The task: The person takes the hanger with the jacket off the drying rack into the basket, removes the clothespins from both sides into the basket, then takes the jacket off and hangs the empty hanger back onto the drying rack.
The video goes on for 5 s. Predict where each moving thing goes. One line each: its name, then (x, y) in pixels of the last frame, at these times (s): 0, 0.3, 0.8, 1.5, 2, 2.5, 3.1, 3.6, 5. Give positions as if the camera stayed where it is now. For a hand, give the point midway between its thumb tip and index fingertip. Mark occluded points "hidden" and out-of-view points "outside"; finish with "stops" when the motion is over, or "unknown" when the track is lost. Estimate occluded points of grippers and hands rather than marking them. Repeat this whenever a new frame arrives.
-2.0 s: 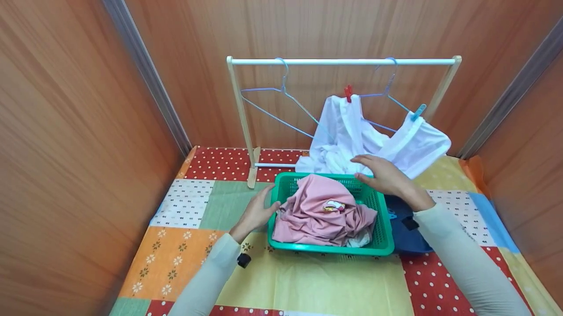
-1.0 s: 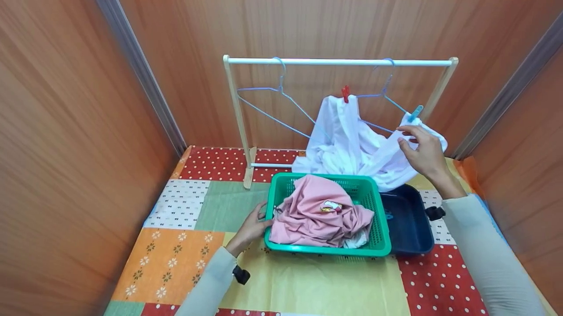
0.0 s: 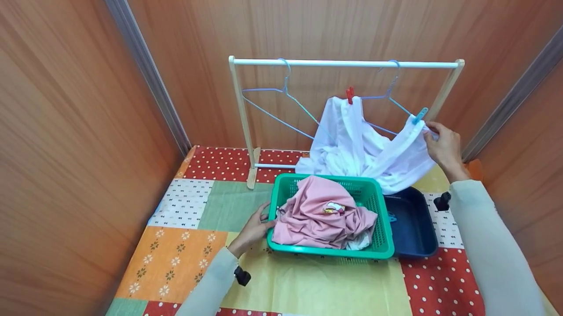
white jacket: (362, 151) (363, 152) (361, 151) (358, 147) (356, 151) (353, 155) (351, 157) (349, 160) (337, 160)
purple wire hanger: (389, 97) (389, 97) (387, 98) (388, 88) (383, 97) (375, 116) (354, 140) (349, 146) (324, 152)
red clothespin: (350, 95) (349, 95) (349, 94) (348, 85) (342, 93) (335, 112) (319, 139) (315, 147) (287, 153)
blue clothespin: (421, 115) (418, 117) (416, 119) (419, 109) (417, 120) (407, 138) (388, 156) (384, 162) (364, 163)
right hand: (422, 126) (419, 129) (415, 134) (419, 125) (418, 135) (408, 151) (392, 166) (388, 171) (372, 170)

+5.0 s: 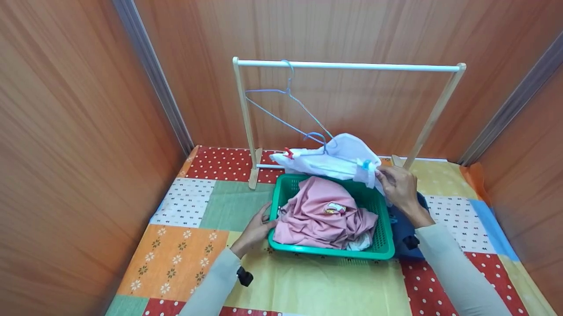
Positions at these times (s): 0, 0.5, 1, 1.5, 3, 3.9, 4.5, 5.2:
white jacket: (338, 161) (329, 161) (327, 171) (326, 179) stops
purple wire hanger: (325, 153) (322, 153) (327, 161) (330, 170) (331, 182) stops
red clothespin: (289, 154) (280, 154) (282, 168) (287, 180) (288, 189) stops
blue clothespin: (365, 164) (367, 163) (369, 170) (366, 179) (363, 191) stops
left hand: (270, 211) (270, 210) (271, 211) (270, 212) (272, 192) (280, 197) stops
right hand: (372, 171) (372, 169) (374, 177) (370, 188) (366, 200) (370, 189) (362, 187) (360, 187)

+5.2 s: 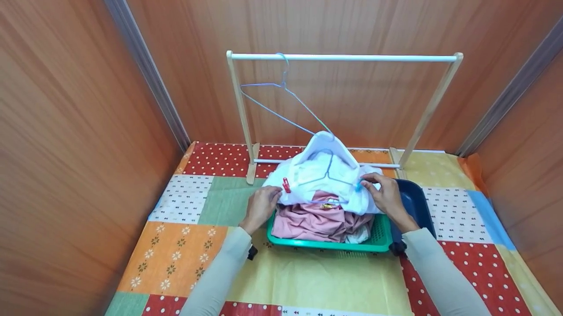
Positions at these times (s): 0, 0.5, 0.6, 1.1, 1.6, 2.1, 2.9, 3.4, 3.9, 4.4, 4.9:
blue clothespin: (359, 184) (372, 171) (378, 171) (404, 179) (405, 195) (395, 226) stops
right hand: (358, 180) (372, 171) (378, 169) (397, 177) (400, 194) (397, 193) (342, 183) (297, 188) (279, 185) (279, 186) (281, 182)

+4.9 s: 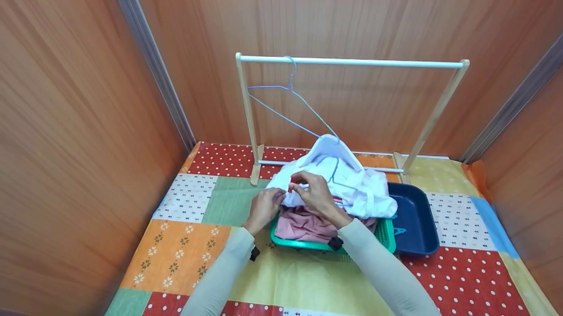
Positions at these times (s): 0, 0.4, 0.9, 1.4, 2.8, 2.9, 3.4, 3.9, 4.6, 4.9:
red clothespin: (291, 187) (317, 180) (388, 174) (414, 188) hidden hidden hidden hidden hidden hidden
right hand: (286, 183) (310, 180) (380, 173) (406, 187) (370, 186) (364, 186) (353, 190) (363, 193) (377, 198) (381, 198)

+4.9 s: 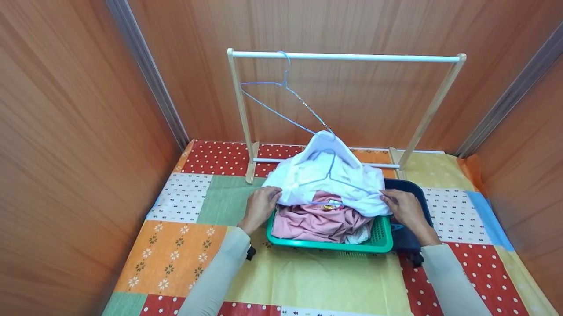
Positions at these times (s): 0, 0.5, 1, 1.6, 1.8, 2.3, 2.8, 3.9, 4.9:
purple wire hanger: (330, 176) (329, 176) (329, 176) (328, 175) (329, 175) (328, 176) (323, 171) (321, 174) (319, 172)
right hand: (378, 195) (389, 199) (389, 207) (391, 197) (388, 198) (388, 197) (390, 190) (386, 191) (384, 187)

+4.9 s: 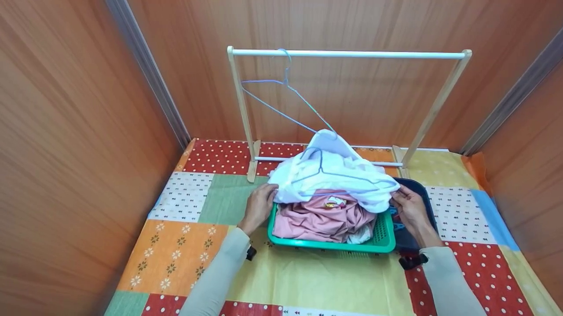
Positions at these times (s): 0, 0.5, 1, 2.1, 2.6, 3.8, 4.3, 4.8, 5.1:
purple wire hanger: (320, 171) (319, 170) (323, 173) (325, 174) (328, 175) (350, 173) (366, 165) (391, 139) (407, 122)
right hand: (386, 186) (379, 192) (394, 192) (375, 187) (379, 188) (407, 185) (421, 182) (439, 171) (451, 163)

